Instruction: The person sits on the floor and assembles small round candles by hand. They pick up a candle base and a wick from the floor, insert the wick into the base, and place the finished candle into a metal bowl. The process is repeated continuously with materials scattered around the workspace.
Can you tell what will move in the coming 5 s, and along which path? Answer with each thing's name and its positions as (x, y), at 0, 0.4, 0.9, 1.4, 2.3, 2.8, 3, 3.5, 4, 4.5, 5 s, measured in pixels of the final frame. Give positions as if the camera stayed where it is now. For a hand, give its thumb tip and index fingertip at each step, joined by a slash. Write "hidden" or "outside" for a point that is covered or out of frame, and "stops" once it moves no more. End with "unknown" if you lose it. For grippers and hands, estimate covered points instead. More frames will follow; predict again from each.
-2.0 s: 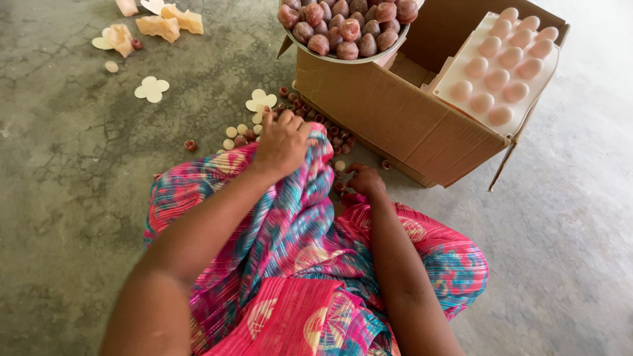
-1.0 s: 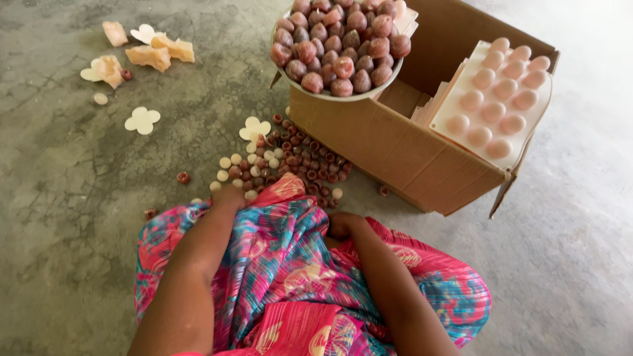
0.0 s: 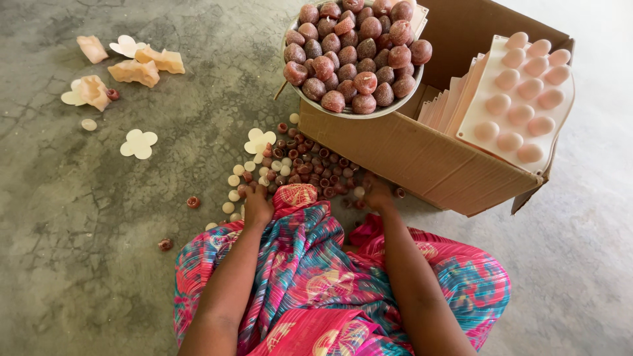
left hand: (271, 200)/(266, 190) (300, 198)/(296, 174) (315, 213)/(313, 191) (303, 199)/(303, 189) (301, 242)/(299, 242) (284, 221)/(282, 216) (257, 194)/(253, 180) (262, 190)/(249, 180) (277, 175)/(283, 184) (289, 169)/(300, 171) (283, 167)/(292, 170)
right hand: (356, 198)/(359, 181) (354, 190)/(369, 174) (366, 195)/(376, 173) (358, 195)/(364, 173) (291, 186)/(289, 178) (283, 210)/(276, 189) (283, 207)/(275, 192) (286, 204)/(276, 192) (293, 185)/(295, 175) (296, 191)/(298, 170) (309, 190)/(305, 170)

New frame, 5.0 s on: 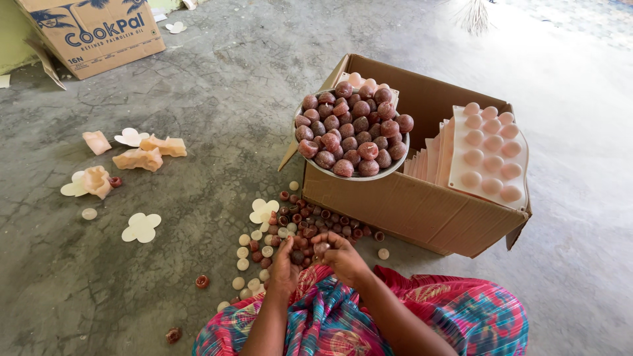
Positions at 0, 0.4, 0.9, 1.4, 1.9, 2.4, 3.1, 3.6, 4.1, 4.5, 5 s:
reddish egg-shaped candle: (321, 248) (352, 188) (347, 101) (345, 108) (336, 120) stops
dark egg-shaped candle: (297, 257) (295, 256) (294, 252) (296, 245) (322, 187) (354, 115) (385, 101) (385, 103) (374, 120) (372, 121) (366, 127)
left hand: (290, 238)/(298, 239) (293, 237)/(296, 236) (291, 236)/(294, 235) (287, 230)/(296, 229) (269, 236)/(300, 219) (267, 235)/(280, 225) (275, 235)/(282, 226) stops
right hand: (321, 257)/(314, 238) (350, 203)/(345, 186) (341, 121)/(344, 106) (337, 116)/(337, 103) (310, 256)/(296, 244) (355, 122)/(347, 115) (390, 116)/(383, 101) (387, 110)/(379, 98) (372, 126)/(369, 114) (374, 133)/(366, 121) (377, 133)/(361, 128)

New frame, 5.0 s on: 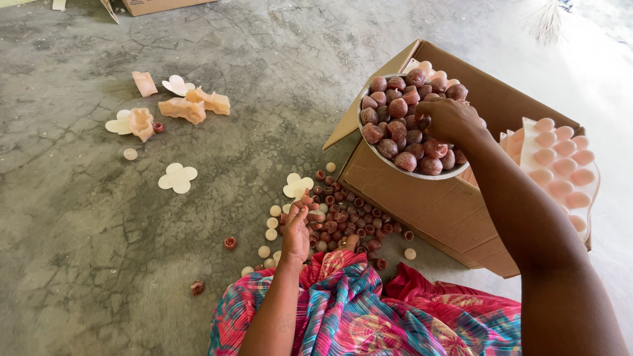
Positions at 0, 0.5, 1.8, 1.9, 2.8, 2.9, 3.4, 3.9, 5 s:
left hand: (304, 208)/(310, 202) (310, 209)/(312, 209) (337, 258)/(341, 244) (357, 263)/(360, 248) (355, 250)/(358, 242) (354, 247)/(358, 238) (350, 248)/(352, 233) (337, 253)/(345, 244) (352, 250)/(352, 226)
right hand: (436, 129)/(419, 120) (429, 131)/(427, 112) (361, 277)/(360, 273) (358, 285)/(356, 277) (353, 276)/(353, 264) (363, 261)/(367, 250) (346, 299)/(339, 286) (350, 296)/(343, 292) (358, 254)/(357, 233)

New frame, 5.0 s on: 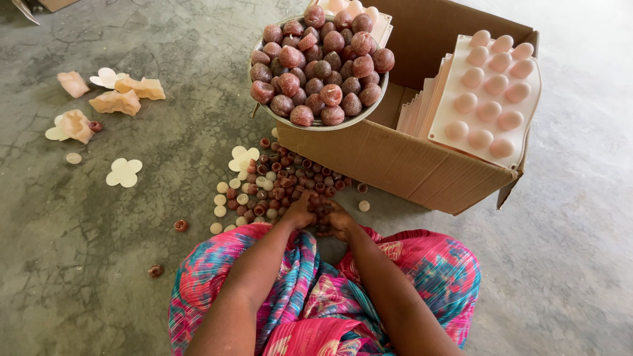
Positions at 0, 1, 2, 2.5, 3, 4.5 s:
pair of reddish round candles: (318, 205) (311, 203) (285, 183) (294, 185) (291, 188) (286, 188)
left hand: (315, 219)/(314, 194) (320, 197)/(313, 187) (275, 168)/(284, 165) (287, 171)/(295, 168) (282, 174)/(291, 171) (274, 174)/(284, 169)
right hand: (320, 221)/(322, 200) (319, 208)/(321, 187) (318, 210)/(326, 204) (310, 230)/(311, 208) (327, 190)/(326, 186) (336, 185)/(330, 184)

